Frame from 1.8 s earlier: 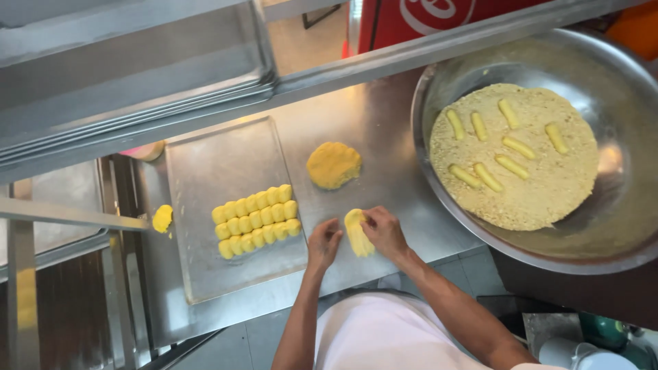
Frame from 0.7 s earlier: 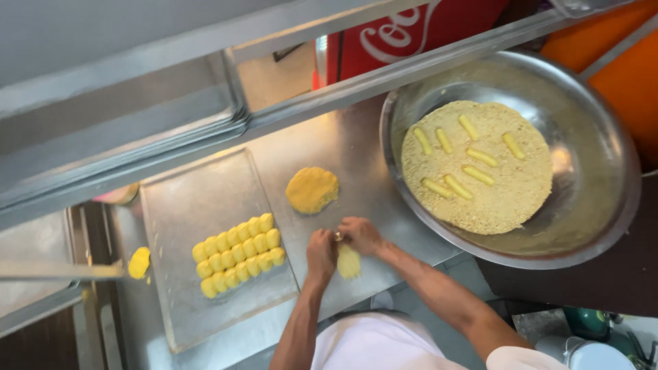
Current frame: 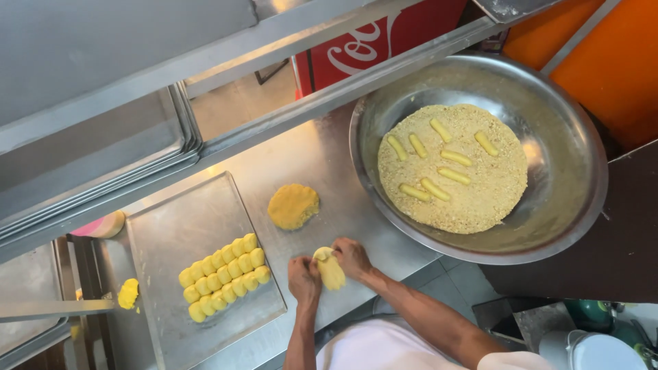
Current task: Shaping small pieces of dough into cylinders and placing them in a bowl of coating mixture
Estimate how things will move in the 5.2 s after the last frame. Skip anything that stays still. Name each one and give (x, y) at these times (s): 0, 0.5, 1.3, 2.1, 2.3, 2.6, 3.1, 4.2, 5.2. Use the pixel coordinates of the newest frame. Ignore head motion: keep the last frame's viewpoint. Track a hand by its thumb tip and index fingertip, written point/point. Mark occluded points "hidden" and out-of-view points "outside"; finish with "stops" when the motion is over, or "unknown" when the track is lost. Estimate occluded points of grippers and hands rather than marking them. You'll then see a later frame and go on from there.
pale yellow dough piece: (330, 268) (333, 276) (333, 270) (335, 271) (335, 272) (338, 277) (341, 287) (342, 230) (468, 203)
left hand: (313, 261)/(312, 263) (298, 267)/(301, 256) (322, 266)/(318, 253) (325, 270)/(323, 264) (328, 277)/(326, 267) (333, 290)/(328, 280) (334, 301)/(329, 276) (244, 324)/(237, 310) (279, 242)/(261, 235)
right hand: (336, 252)/(335, 253) (313, 248)/(312, 247) (327, 261)/(323, 248) (330, 267)/(327, 261) (335, 273)/(332, 263) (341, 283)/(338, 273) (350, 291)/(333, 275) (291, 214)/(302, 192) (467, 196)/(474, 174)

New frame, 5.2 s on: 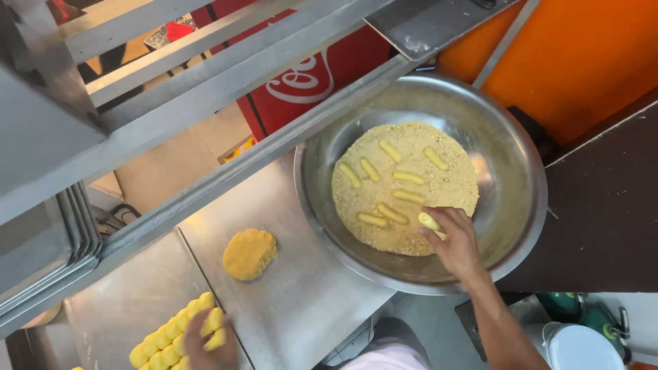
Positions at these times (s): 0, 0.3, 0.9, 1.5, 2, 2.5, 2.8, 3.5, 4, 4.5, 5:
pale yellow dough piece: (430, 222) (433, 236) stops
pale yellow dough piece: (139, 356) (139, 356) (139, 356) (138, 350) (278, 311) (258, 321) (274, 314) (280, 320) (271, 328) stops
right hand: (420, 231)/(423, 208) (373, 258)/(379, 245) (303, 346)/(301, 327) (253, 347)/(248, 331) (277, 304)/(285, 303) (224, 310)/(231, 292) (252, 289)/(252, 293) (305, 364)/(292, 343) (263, 264)/(255, 252) (266, 258)/(262, 250) (272, 262)/(272, 262)

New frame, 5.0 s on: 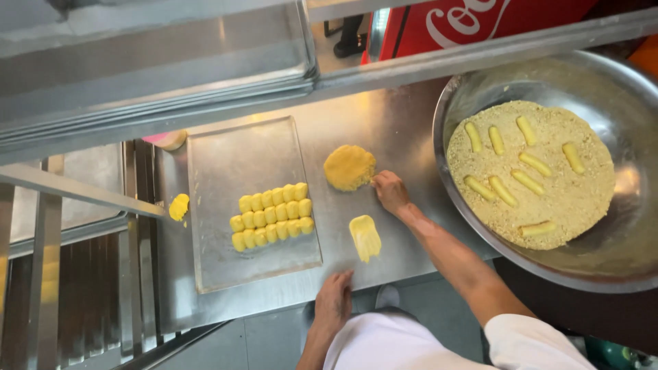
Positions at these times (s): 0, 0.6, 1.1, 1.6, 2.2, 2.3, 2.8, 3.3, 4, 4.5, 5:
pale yellow dough piece: (365, 237) (368, 242) (368, 239) (369, 241) (364, 243) (363, 238) (371, 244) (372, 245) (370, 241) (376, 252) (383, 274)
left hand: (345, 288)/(351, 272) (362, 230)/(361, 220) (362, 249)/(366, 229) (356, 230)/(352, 232) (332, 236)/(333, 227) (343, 235)/(344, 228) (364, 233)/(363, 220) (366, 238)/(363, 227) (366, 242)/(366, 232) (374, 258)/(370, 244) (378, 291)/(372, 265)
right hand: (375, 185)/(375, 185) (370, 228)/(369, 215) (373, 241)/(368, 232) (378, 227)/(378, 224) (339, 206)/(341, 204) (336, 200)/(341, 198) (370, 232)/(370, 216) (370, 237)/(368, 225) (372, 239)/(371, 230) (380, 257)/(375, 242) (396, 284)/(386, 264)

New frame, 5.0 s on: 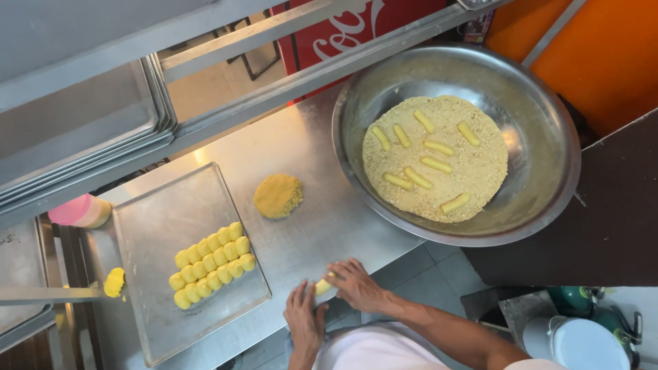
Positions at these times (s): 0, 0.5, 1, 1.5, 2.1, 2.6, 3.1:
pale yellow dough piece: (324, 285) (330, 253) (320, 194) (322, 241) (323, 233) (359, 221) (568, 136)
left hand: (325, 303)/(312, 280) (308, 272)/(301, 243) (241, 291)/(228, 274) (321, 277)/(319, 252) (351, 240)/(338, 215) (365, 225)/(364, 211) (392, 210)/(381, 191)
right hand: (338, 291)/(321, 275) (331, 274)/(330, 251) (292, 182)/(304, 161) (348, 278)/(362, 259) (418, 225)/(406, 213) (401, 217)/(400, 185) (551, 138)/(567, 122)

